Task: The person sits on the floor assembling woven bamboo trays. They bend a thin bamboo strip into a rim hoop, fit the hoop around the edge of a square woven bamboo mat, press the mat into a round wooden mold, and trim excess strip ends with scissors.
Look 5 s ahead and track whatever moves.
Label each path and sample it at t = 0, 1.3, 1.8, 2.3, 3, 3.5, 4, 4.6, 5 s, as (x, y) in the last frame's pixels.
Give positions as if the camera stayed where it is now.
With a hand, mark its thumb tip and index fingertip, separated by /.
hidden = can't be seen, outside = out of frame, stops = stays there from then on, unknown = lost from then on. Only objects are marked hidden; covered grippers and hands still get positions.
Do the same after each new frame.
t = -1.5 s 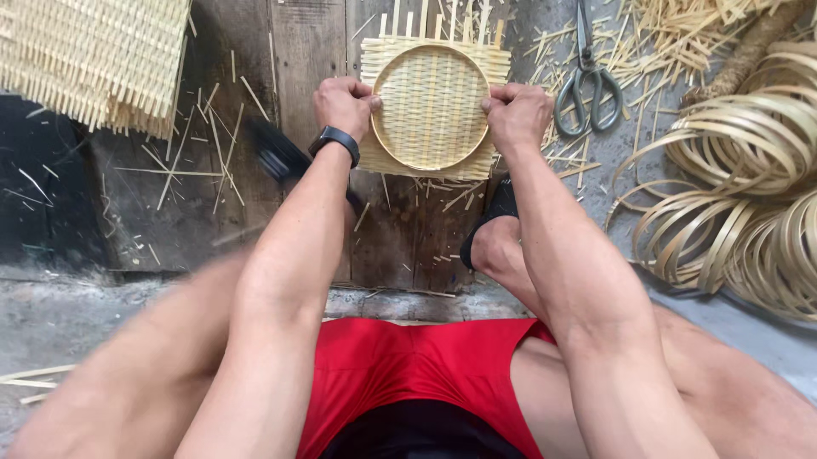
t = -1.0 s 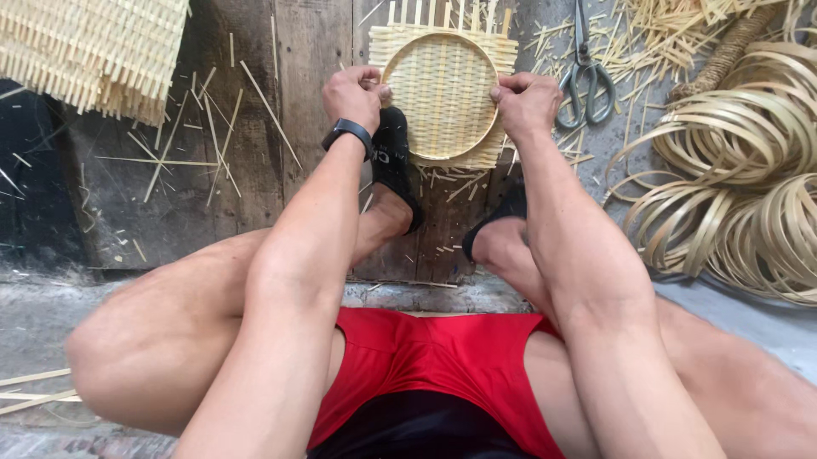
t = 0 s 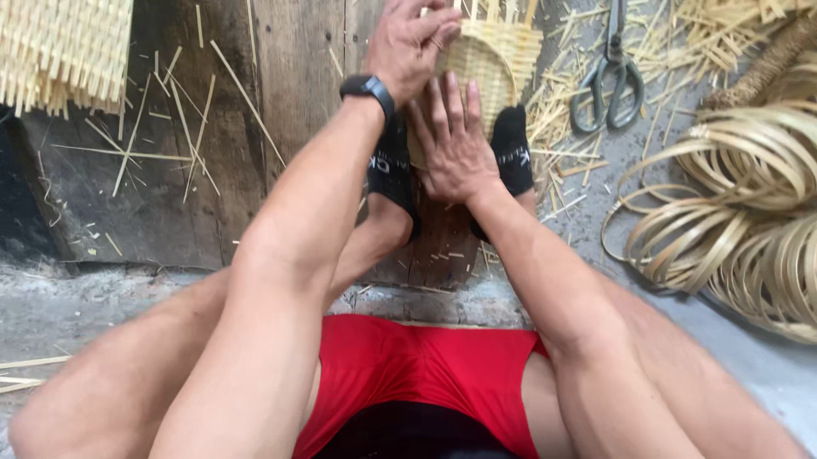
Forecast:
woven bamboo mat: (475, 79) (459, 110) (519, 91) (464, 77) (472, 106) (476, 115) (477, 109) (479, 108) (475, 113)
thin bamboo hoop: (460, 99) (448, 113) (482, 71) (440, 85) (451, 106) (453, 113) stops
round wooden mold: hidden hidden hidden (441, 83) (451, 104) (453, 111) (452, 107) (459, 109) (456, 114)
large metal scissors: (611, 59) (611, 59) (611, 59) (594, 55) (526, 102) (526, 104) (527, 95) (526, 86) (535, 88)
left hand: (461, 20)/(463, 8) (459, 29)/(442, 39) (459, 93)/(460, 82) (479, 106)/(433, 37) (482, 135)/(443, 58) (460, 149)/(474, 71) (461, 155)/(466, 72) (472, 152)/(479, 69) (449, 163)/(491, 93)
right hand: (412, 159)/(409, 92) (472, 31)/(469, 57) (711, 128)/(721, 130) (568, 114)/(596, 93) (525, 131)/(564, 116) (545, 116)/(560, 122) (554, 118)/(565, 112) (537, 118)/(572, 107) (546, 124)/(577, 104)

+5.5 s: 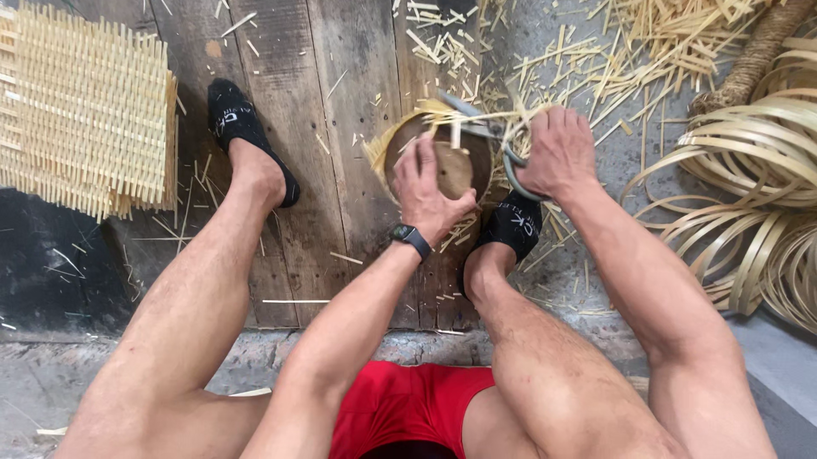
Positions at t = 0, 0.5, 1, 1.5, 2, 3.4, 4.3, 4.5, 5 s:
thin bamboo hoop: (438, 163) (436, 160) (439, 159) (439, 160) (438, 161) (438, 173) (444, 188) stops
round wooden mold: (440, 164) (437, 163) (438, 162) (438, 161) (438, 162) (440, 173) (443, 194) stops
large metal scissors: (493, 129) (497, 126) (501, 137) (507, 141) (514, 136) (564, 98) (577, 103) stops
left hand: (472, 192)/(420, 129) (445, 207)/(445, 129) (471, 184)/(428, 120) (470, 186)/(434, 124) (467, 188)/(447, 126) (464, 205)/(449, 139) (449, 132)/(437, 129) (410, 118)/(404, 114) (402, 165)/(393, 162)
right hand: (517, 156)/(546, 131) (526, 146)/(544, 136) (531, 168)/(543, 145) (543, 162)/(558, 166) (544, 149)/(561, 144) (565, 136)/(588, 126) (483, 159)/(489, 160) (480, 171)/(492, 166) (487, 177)/(491, 174)

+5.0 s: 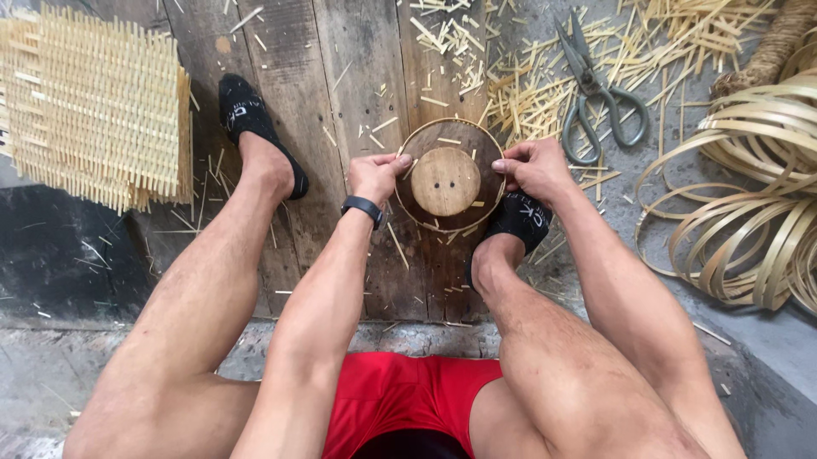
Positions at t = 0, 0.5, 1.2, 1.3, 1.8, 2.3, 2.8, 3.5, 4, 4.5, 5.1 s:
woven bamboo mat: hidden hidden (461, 126) (451, 127) (401, 170) hidden hidden hidden hidden hidden hidden
thin bamboo hoop: (448, 176) (448, 146) (455, 136) (449, 138) (401, 170) hidden hidden hidden hidden hidden hidden
round wooden mold: (447, 179) (446, 148) (467, 157) (464, 155) (535, 158) (532, 159) (419, 138) (415, 133) hidden hidden hidden
woven bamboo mat: (100, 105) (100, 105) (100, 105) (100, 105) (100, 105) (100, 105) (100, 105) (254, 19) (417, 137) (413, 149) (415, 143)
left hand: (409, 155)/(401, 152) (428, 180)/(433, 179) (444, 136)/(442, 117) (421, 133)/(430, 122) (358, 147)/(366, 148) (374, 99)/(389, 106) (379, 116)/(372, 105) (293, 124)/(287, 81) (368, 148)/(338, 128) (362, 162)/(355, 148) (277, 125)/(251, 117)
right hand: (496, 165)/(500, 162) (489, 169)/(487, 181) (440, 172)/(478, 131) (459, 178)/(479, 142) (574, 167)/(547, 145) (575, 160)/(545, 145) (461, 143)/(458, 157) (511, 122)/(486, 127) (474, 143)/(479, 134) (520, 137)/(528, 126) outside

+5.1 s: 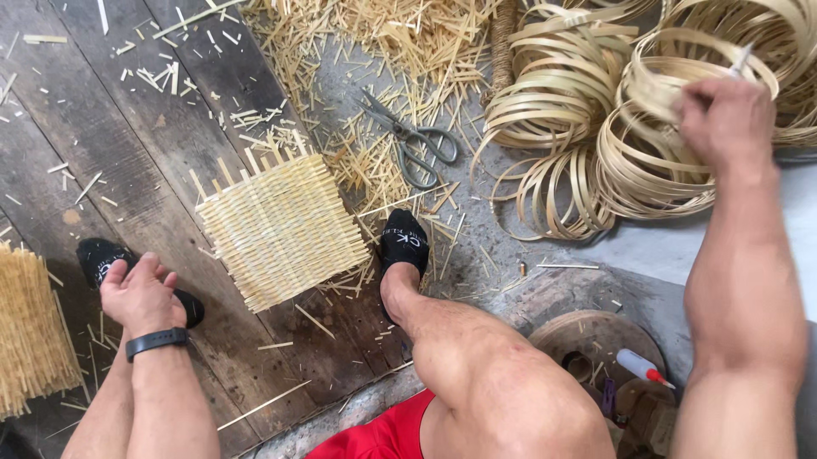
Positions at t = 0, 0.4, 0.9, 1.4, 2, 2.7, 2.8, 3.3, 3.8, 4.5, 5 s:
woven bamboo mat: (281, 229) (281, 229) (281, 229) (281, 229) (281, 229) (281, 229) (281, 229) (281, 229) (281, 229) (279, 208) (279, 200)
thin bamboo hoop: (702, 79) (676, 95) (283, 158) (313, 225) (282, 214) (289, 209) (290, 209) (285, 209) (291, 210) stops
left hand: (152, 258)/(124, 262) (129, 240)/(76, 233) (188, 149)/(220, 144) (215, 190)/(250, 206) (179, 168)/(212, 182) (237, 227)/(230, 221) (239, 228)/(230, 224) (236, 229)/(230, 226) (245, 231)/(232, 227) (249, 190)/(241, 181) (261, 172)/(262, 172)
right hand: (682, 105)/(683, 101) (641, 106)/(640, 116) (336, 203)/(334, 171) (337, 141)/(334, 171) (331, 158)/(330, 170) (329, 177)/(330, 165) (333, 181)/(334, 169) (325, 180)/(327, 172) (330, 180)/(332, 170) (300, 267)/(268, 205) (294, 257)/(269, 223)

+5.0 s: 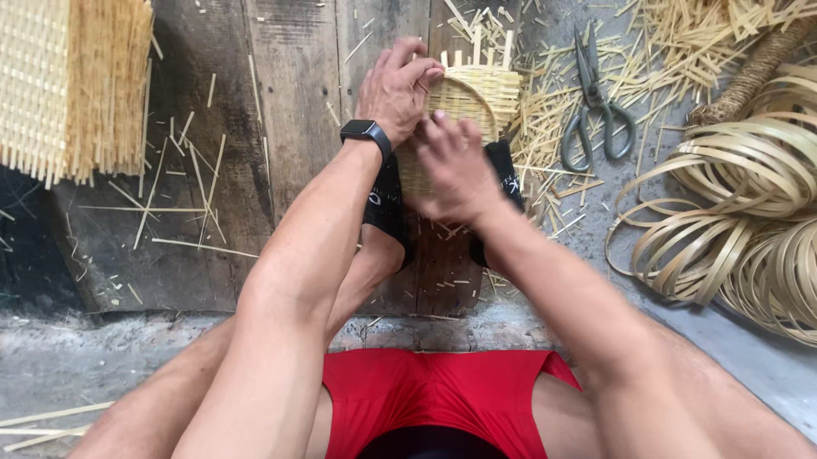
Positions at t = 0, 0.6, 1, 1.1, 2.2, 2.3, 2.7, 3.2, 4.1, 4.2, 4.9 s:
round wooden mold: hidden hidden hidden (453, 99) (436, 136) (435, 137) (430, 137) (443, 145) stops
large metal scissors: (592, 99) (592, 99) (592, 99) (592, 99) (552, 140) (552, 141) (539, 147) (521, 132) (511, 127) (515, 128) (497, 121)
woven bamboo mat: (453, 121) (434, 141) (480, 83) (452, 108) (437, 139) (436, 138) (433, 138) (443, 146) (431, 148) stops
thin bamboo hoop: (442, 135) (435, 141) (475, 93) (452, 112) (436, 138) (435, 137) (430, 137) (443, 145) stops
left hand: (440, 72)/(435, 70) (430, 66)/(418, 55) (450, 125)/(445, 82) (454, 135)/(468, 130) (462, 178)/(449, 102) (466, 168)/(436, 100) (459, 169)/(442, 98) (474, 176)/(460, 108) (472, 185)/(446, 115) (473, 174)/(436, 112) (461, 180)/(451, 116)
right hand: (417, 182)/(416, 134) (486, 49)/(472, 52) (711, 136)/(715, 130) (656, 139)/(655, 134) (530, 166)/(543, 168) (519, 166)/(523, 178) (516, 178)/(534, 191) (548, 148)/(563, 146) (540, 138)/(552, 135) (542, 144)/(558, 134) (533, 140)/(545, 132)

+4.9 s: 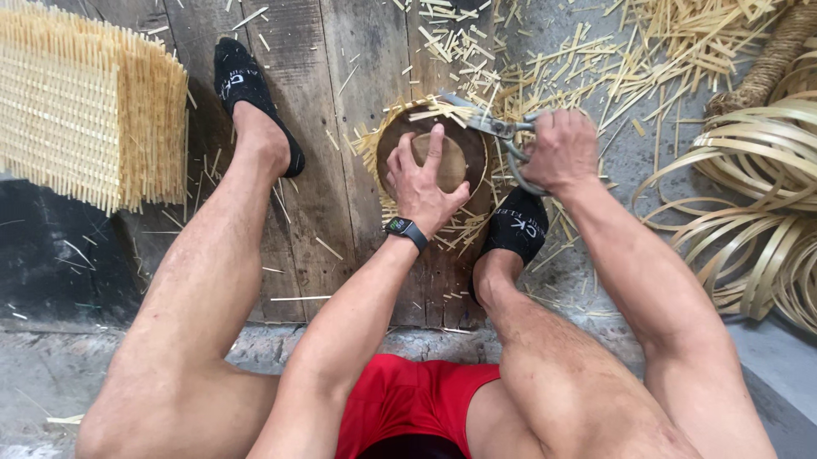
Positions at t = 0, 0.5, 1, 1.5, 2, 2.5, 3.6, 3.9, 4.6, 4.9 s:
round wooden mold: (433, 158) (433, 162) (433, 163) (434, 164) (441, 161) (437, 161) (437, 169) (432, 162) (426, 168) (439, 183)
large metal scissors: (499, 129) (508, 131) (510, 133) (508, 124) (508, 133) (500, 131) (505, 135) (586, 108) (614, 92) (603, 103)
thin bamboo hoop: (433, 158) (433, 162) (433, 163) (434, 164) (441, 161) (437, 161) (437, 169) (432, 162) (429, 166) (444, 178)
left hand: (463, 189)/(442, 127) (446, 208)/(462, 144) (463, 194)/(436, 128) (443, 206)/(460, 142) (462, 195)/(447, 126) (453, 196)/(459, 135) (435, 211)/(470, 158) (460, 184)/(417, 131) (416, 109)/(407, 101) (464, 125)/(456, 117)
right hand: (540, 145)/(552, 135) (545, 141)/(562, 142) (544, 144)/(561, 128) (532, 146)/(560, 127) (537, 150)/(563, 135) (536, 145)/(558, 140) (548, 148)/(560, 146) (581, 140)/(595, 145) (605, 130)/(631, 122) (493, 177)/(494, 172)

